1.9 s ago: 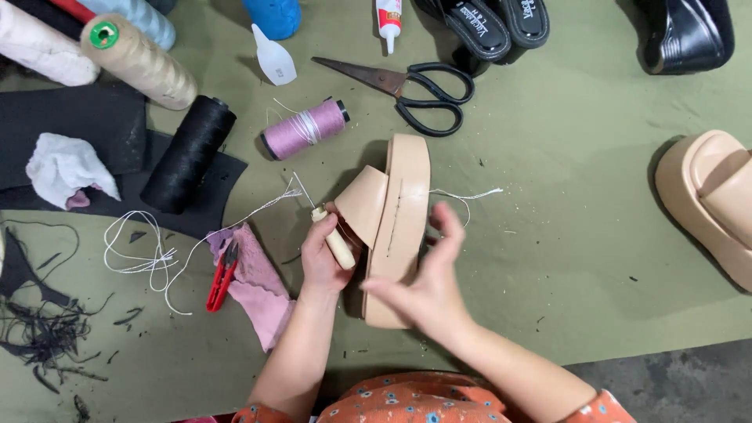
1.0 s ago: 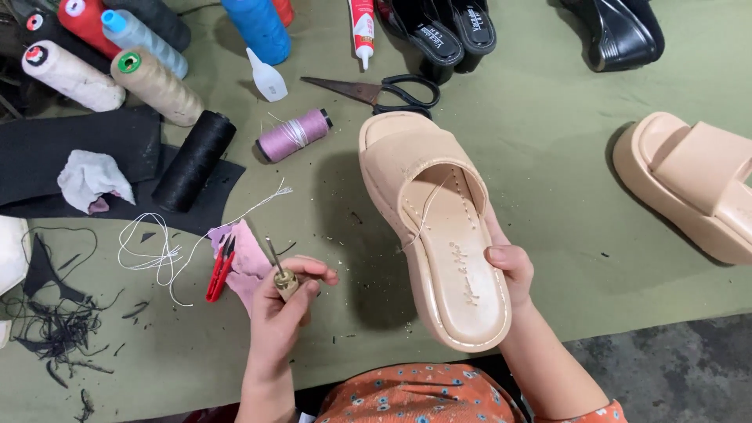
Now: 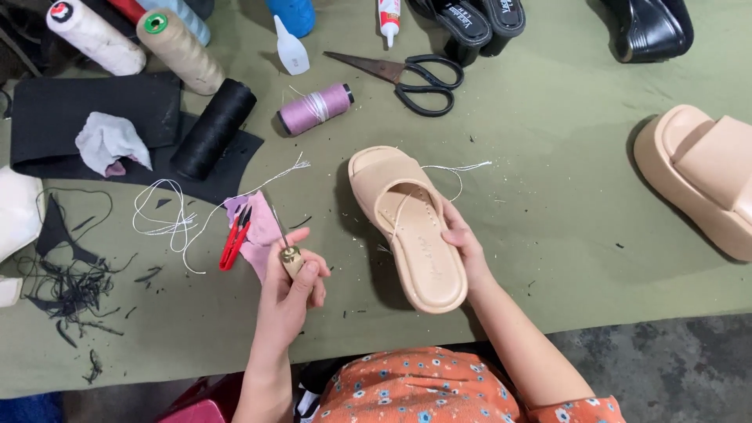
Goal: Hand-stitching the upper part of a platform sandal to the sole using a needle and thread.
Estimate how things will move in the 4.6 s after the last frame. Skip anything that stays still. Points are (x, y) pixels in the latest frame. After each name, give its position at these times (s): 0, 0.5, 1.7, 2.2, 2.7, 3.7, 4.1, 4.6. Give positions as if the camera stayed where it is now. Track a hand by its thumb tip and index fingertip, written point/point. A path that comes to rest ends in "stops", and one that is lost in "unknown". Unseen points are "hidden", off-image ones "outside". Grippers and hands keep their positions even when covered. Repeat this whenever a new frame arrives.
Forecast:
beige platform sandal: (408, 227) (409, 224) (405, 224) (408, 228) (460, 201) (454, 198) (446, 213) (463, 224)
wooden-handled stitching awl: (290, 255) (305, 249) (305, 168) (364, 138) (461, 177) (452, 207) (405, 254) (435, 253)
left hand: (311, 261)/(308, 235) (315, 272)/(312, 238) (303, 173)/(309, 156) (391, 170)/(371, 159) (462, 204)/(429, 154) (434, 210)/(421, 186) (396, 260)/(386, 210) (391, 263)/(389, 278)
right hand: (444, 234)/(423, 193) (443, 225)/(422, 188) (453, 217)/(453, 186) (408, 221)/(411, 195) (475, 251)/(484, 241) (460, 231)/(510, 134) (462, 212)/(491, 150) (496, 184)/(487, 167)

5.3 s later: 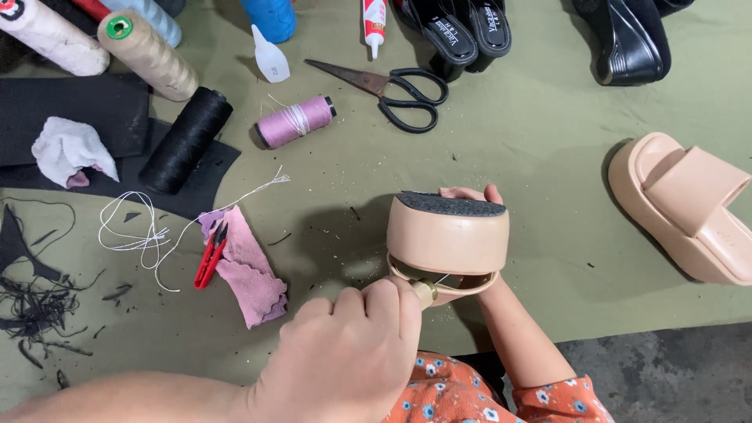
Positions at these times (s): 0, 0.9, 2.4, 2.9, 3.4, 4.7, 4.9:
beige platform sandal: (448, 244) (409, 232) (417, 234) (417, 235) (417, 235) (388, 240) (394, 239)
wooden-handled stitching awl: (421, 294) (376, 225) (411, 189) (409, 189) (409, 190) (355, 191) (374, 190)
left hand: (393, 297)/(380, 317) (359, 244)/(341, 245) (393, 194)/(382, 185) (389, 195)/(377, 188) (390, 195)/(378, 189) (346, 197)/(347, 192) (361, 194)/(359, 187)
right hand: (489, 190)/(454, 198) (429, 218)/(420, 204) (437, 217)/(425, 204) (436, 218)/(425, 207) (437, 217)/(425, 205) (395, 251)/(420, 219) (404, 238)/(428, 212)

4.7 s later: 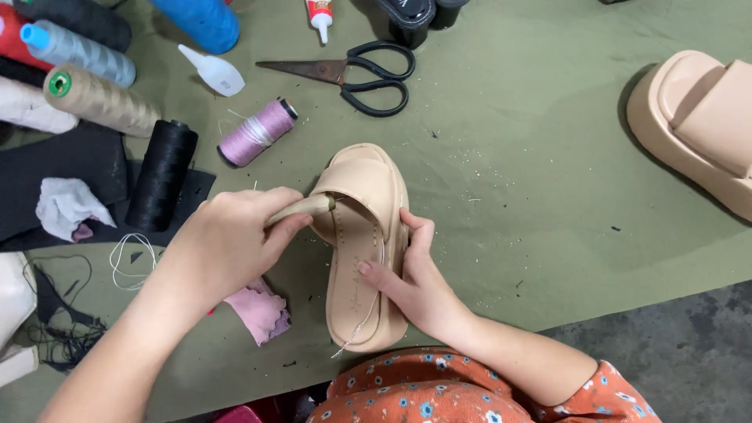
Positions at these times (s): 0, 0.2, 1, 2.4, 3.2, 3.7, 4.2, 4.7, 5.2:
beige platform sandal: (364, 247) (373, 244) (396, 238) (437, 224) (443, 221) (444, 220) (448, 216) stops
wooden-handled stitching awl: (308, 208) (328, 202) (399, 192) (416, 156) (412, 160) (402, 163) (400, 166) (409, 163) (392, 171)
left hand: (297, 218)/(300, 210) (313, 211)/(312, 202) (335, 205)/(359, 215) (413, 162)/(363, 167) (406, 168)/(381, 145) (407, 173)/(370, 161) (407, 178)/(369, 172) (406, 175)/(376, 162) (402, 178)/(367, 184)
right hand: (360, 266)/(394, 218) (368, 250)/(405, 207) (405, 229)/(376, 228) (439, 205)/(409, 211) (444, 200)/(412, 206) (448, 200)/(414, 204) (452, 198)/(419, 200) stops

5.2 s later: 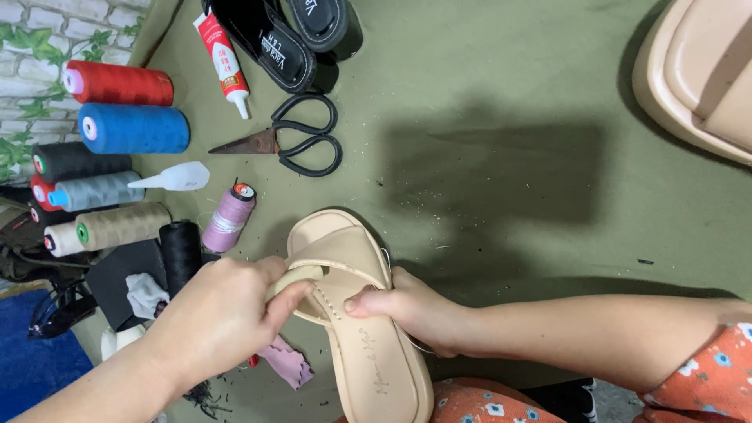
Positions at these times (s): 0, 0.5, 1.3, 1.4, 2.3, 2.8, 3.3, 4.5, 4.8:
wooden-handled stitching awl: (300, 277) (299, 295) (303, 322) (305, 320) (298, 305) (304, 308) (299, 307) (304, 299) (312, 302)
left hand: (306, 288)/(276, 300) (302, 313)/(264, 312) (311, 332)/(269, 341) (312, 331)/(272, 339) (312, 310)/(281, 329) (316, 311)/(293, 328) (320, 303)/(306, 338) (322, 305)/(300, 319) (324, 309)/(295, 305)
right hand: (350, 309)/(334, 298) (348, 325)/(341, 306) (339, 351)/(375, 298) (341, 353)/(379, 306) (349, 338)/(374, 295) (351, 333)/(374, 295) stops

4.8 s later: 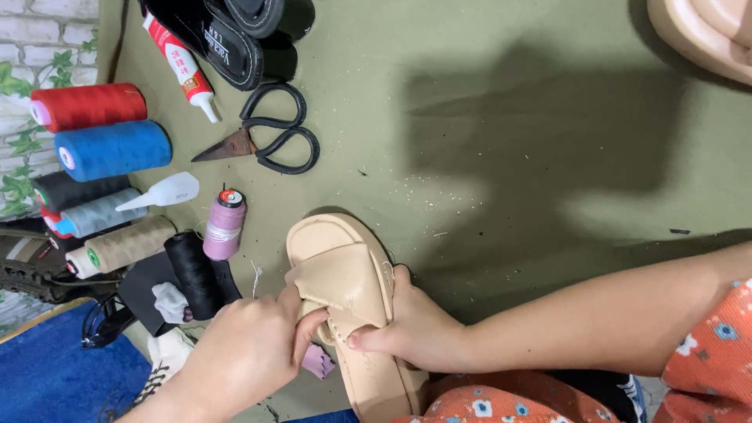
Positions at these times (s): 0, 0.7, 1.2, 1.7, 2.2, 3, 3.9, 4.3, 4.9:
beige platform sandal: (353, 317) (355, 314) (349, 308) (348, 311) (343, 303) stops
wooden-handled stitching awl: (308, 309) (301, 307) (293, 309) (304, 321) (289, 325) (290, 327) (298, 323) (291, 320) (313, 318)
left hand: (321, 316)/(291, 314) (321, 307)/(289, 336) (316, 311)/(308, 336) (321, 323)/(277, 337) (294, 330)/(315, 320) (294, 336)/(313, 321) (307, 330)/(298, 302) (309, 320)/(305, 343) (323, 324)/(311, 331)
right hand: (352, 340)/(379, 295) (352, 339)/(379, 294) (347, 337)/(386, 295) (346, 338)/(388, 298) (341, 341)/(382, 292) (335, 338)/(379, 290) (341, 337)/(382, 291) stops

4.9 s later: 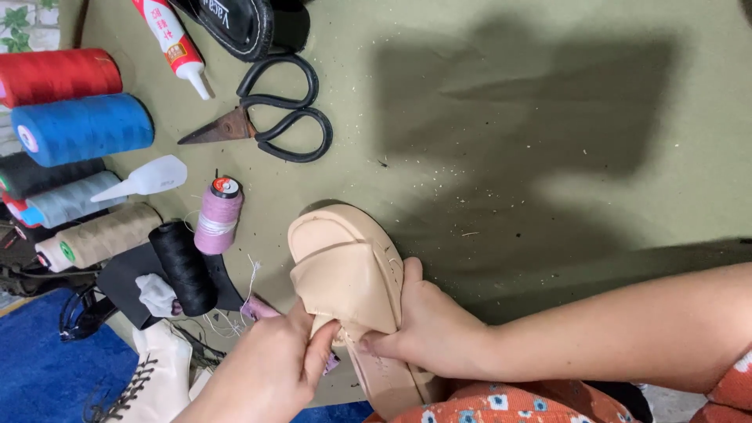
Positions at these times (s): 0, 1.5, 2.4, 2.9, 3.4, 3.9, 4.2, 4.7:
beige platform sandal: (356, 305) (330, 351) (333, 328) (330, 325) (320, 335) (326, 329) stops
wooden-handled stitching awl: (321, 325) (242, 418) (282, 339) (286, 334) (278, 343) (283, 339) stops
white stitching thread: hidden hidden (323, 333) (272, 336) (282, 304) (282, 318) (247, 348) (267, 328)
left hand: (333, 333)/(319, 339) outside/(223, 395) (293, 341)/(278, 324) (295, 336)/(284, 322) (284, 347)/(279, 328) (291, 343)/(283, 323) stops
right hand: (357, 347)/(396, 292) (328, 395)/(351, 299) (339, 334)/(353, 340) (257, 307)/(272, 302) (273, 275)/(279, 283) (279, 304)/(277, 305) (259, 353)/(255, 359) (279, 341)/(279, 335)

